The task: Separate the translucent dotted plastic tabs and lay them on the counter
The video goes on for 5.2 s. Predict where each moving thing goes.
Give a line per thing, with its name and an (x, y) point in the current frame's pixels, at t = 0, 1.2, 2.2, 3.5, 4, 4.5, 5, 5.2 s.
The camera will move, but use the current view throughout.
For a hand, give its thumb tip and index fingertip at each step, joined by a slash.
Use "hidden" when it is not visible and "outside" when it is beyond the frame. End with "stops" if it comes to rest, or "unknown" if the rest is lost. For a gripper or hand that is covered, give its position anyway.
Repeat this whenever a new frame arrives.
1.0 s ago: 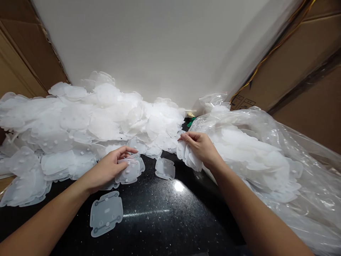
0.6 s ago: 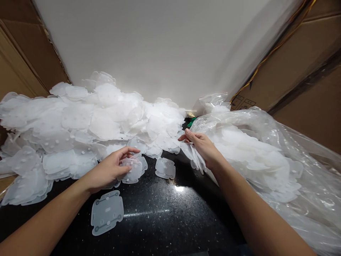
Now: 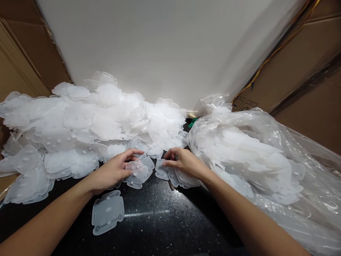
bunch of translucent plastic tabs: (183, 177) (187, 178) (196, 182) (181, 190) (181, 194) (191, 186) (188, 181) (188, 179)
translucent dotted plastic tab: (163, 169) (156, 165) (170, 179) (167, 191) (165, 199) (176, 191) (172, 179) (176, 174)
translucent dotted plastic tab: (136, 174) (132, 172) (144, 174) (142, 174) (149, 173) (154, 171) (156, 163) (164, 165)
translucent dotted plastic tab: (112, 184) (112, 184) (112, 184) (112, 184) (112, 184) (111, 180) (136, 175) (138, 175)
left hand: (137, 172)/(143, 154) (133, 163)/(139, 150) (133, 170)/(137, 178) (132, 171)/(145, 156) (148, 171)/(146, 173) (112, 182)/(119, 169) (141, 163)/(144, 162) (140, 154)/(144, 158)
right hand: (162, 164)/(166, 163) (162, 161)/(165, 164) (171, 173)/(173, 170) (157, 181)/(152, 171) (151, 184)/(156, 184) (158, 169)/(155, 177) (162, 159)/(162, 166) (165, 153)/(174, 162)

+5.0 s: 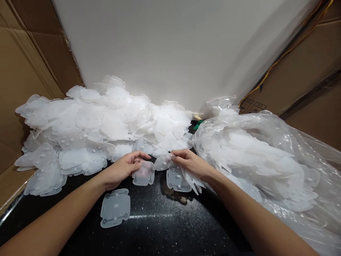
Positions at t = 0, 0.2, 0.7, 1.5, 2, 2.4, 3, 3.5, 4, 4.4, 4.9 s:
bunch of translucent plastic tabs: (194, 181) (194, 179) (187, 187) (179, 188) (178, 189) (193, 184) hidden hidden hidden hidden hidden
translucent dotted plastic tab: (178, 178) (182, 174) (175, 183) (171, 185) (168, 186) (179, 181) hidden hidden hidden hidden hidden
translucent dotted plastic tab: (163, 162) (169, 165) (173, 168) hidden hidden hidden hidden hidden hidden hidden hidden
translucent dotted plastic tab: (143, 173) (146, 172) (145, 172) (145, 173) (149, 171) (157, 165) hidden hidden hidden hidden hidden
translucent dotted plastic tab: (116, 208) (116, 208) (116, 208) (116, 208) (116, 208) (115, 209) (149, 156) (150, 159) (148, 169) (145, 170) (160, 166)
left hand: (148, 162)/(150, 161) (147, 153)/(151, 157) (146, 151)/(151, 157) (143, 168)/(152, 158) (144, 169)/(151, 159) (115, 206)/(131, 190) (147, 155)/(149, 160) (145, 163)/(150, 145) (142, 164)/(150, 150) (131, 159)/(136, 149) (124, 161)/(127, 160)
right hand: (168, 158)/(168, 166) (171, 153)/(180, 163) (171, 172)/(173, 170) (168, 172)/(155, 163) (160, 171)/(159, 173) (164, 165)/(168, 170) (241, 132)/(243, 138) (219, 129)/(217, 132) (178, 149)/(168, 149) (151, 178)/(144, 173) (164, 159)/(163, 160)

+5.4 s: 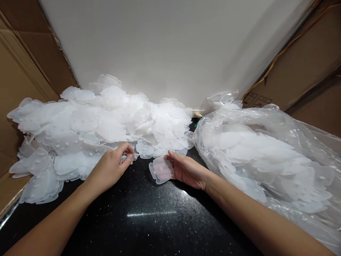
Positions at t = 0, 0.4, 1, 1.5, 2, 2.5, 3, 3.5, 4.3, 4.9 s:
translucent dotted plastic tab: (161, 169) (162, 169) (178, 166) (172, 185) (187, 178) (189, 177) (188, 177) (185, 179) (185, 184) (186, 188)
translucent dotted plastic tab: (131, 157) (138, 169) (143, 171) (148, 171) (160, 176) (161, 177) (162, 178) (162, 179) (172, 181) (180, 182)
translucent dotted plastic tab: hidden hidden hidden (146, 157) (146, 157) (142, 156) (138, 166) (140, 168) (145, 171) (157, 177)
left hand: (133, 155)/(132, 158) (139, 157)/(137, 160) (142, 158)/(144, 160) (143, 158)/(144, 156) (144, 164)/(144, 164) (139, 154)/(134, 160) (138, 148)/(139, 154) (139, 148)/(143, 155) (137, 147)/(148, 158) (136, 157)/(136, 151)
right hand: (167, 151)/(159, 161) (170, 147)/(156, 160) (167, 152)/(171, 158) (157, 172)/(156, 175) (164, 154)/(158, 164) (166, 150)/(159, 167) (165, 154)/(158, 167) (163, 162)/(160, 168) (164, 177)/(150, 166) (160, 166)/(161, 170)

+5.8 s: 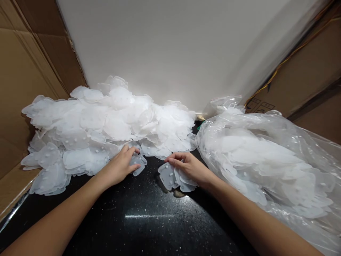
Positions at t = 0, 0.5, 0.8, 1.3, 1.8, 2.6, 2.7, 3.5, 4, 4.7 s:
translucent dotted plastic tab: (168, 176) (172, 187) (174, 190) (174, 190) (176, 186) (186, 178) (178, 181) (179, 186) hidden hidden
translucent dotted plastic tab: (137, 164) (148, 171) (151, 172) (151, 173) (159, 174) (162, 178) (161, 178) (171, 167) hidden hidden
translucent dotted plastic tab: hidden hidden hidden hidden (146, 150) (143, 159) (142, 161) (146, 166) (151, 170) (164, 173)
left hand: (140, 163)/(139, 155) (151, 158)/(148, 162) (150, 157)/(151, 159) (150, 157)/(151, 159) (146, 157)/(150, 152) (139, 155)/(142, 156) (139, 156)/(142, 151) (145, 157)/(147, 150) (148, 159)/(152, 152) (127, 160)/(133, 159)
right hand: (166, 159)/(167, 165) (163, 173)/(167, 165) (163, 179)/(156, 161) (161, 177)/(156, 173) (163, 165)/(163, 168) (169, 165)/(181, 170) (164, 170)/(173, 169) (164, 167)/(166, 165) (163, 175)/(154, 170) (169, 168)/(162, 168)

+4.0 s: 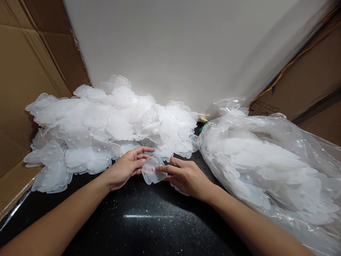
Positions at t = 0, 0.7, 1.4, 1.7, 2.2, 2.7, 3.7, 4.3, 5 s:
translucent dotted plastic tab: (153, 170) (166, 174) (167, 174) (167, 174) (165, 175) (164, 173) stops
translucent dotted plastic tab: hidden (136, 149) (142, 163) (140, 173) (144, 174) stops
left hand: (150, 159)/(154, 152) (129, 159)/(135, 158) (138, 155)/(144, 157) (139, 162)/(146, 162) (151, 169)/(152, 171) (159, 168)/(155, 168) (159, 168)/(155, 170) (159, 165)/(154, 168) (159, 164)/(154, 165)
right hand: (164, 176)/(156, 170) (171, 168)/(164, 168) (173, 169)/(164, 166) (176, 172)/(164, 166) (171, 169)/(164, 168) (165, 169)/(173, 168) (164, 171)/(172, 169) (163, 171)/(172, 169) (165, 169)/(174, 167)

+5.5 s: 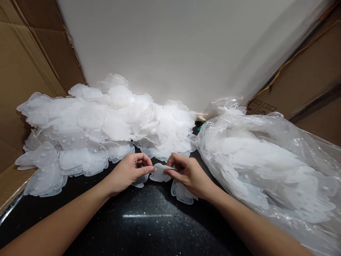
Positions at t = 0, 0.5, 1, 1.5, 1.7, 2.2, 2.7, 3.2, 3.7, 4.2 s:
translucent dotted plastic tab: (161, 173) (164, 181) (168, 174) hidden hidden hidden hidden hidden hidden hidden
translucent dotted plastic tab: (140, 178) (140, 178) (140, 178) (140, 178) (140, 178) (136, 177) (164, 170) (166, 169) stops
translucent dotted plastic tab: hidden hidden hidden (128, 152) (128, 152) (128, 152) (139, 168) (143, 173) (143, 170) (143, 170)
left hand: (157, 167)/(152, 170) (156, 175)/(152, 177) (136, 164)/(132, 165) (126, 155)/(132, 153) (131, 164)/(134, 166) (123, 159)/(128, 153) (142, 169)/(139, 169) (142, 170)/(145, 161) (146, 150)/(148, 159) (144, 146)/(148, 159)
right hand: (163, 171)/(172, 172) (164, 175)/(172, 171) (170, 168)/(178, 165) unknown

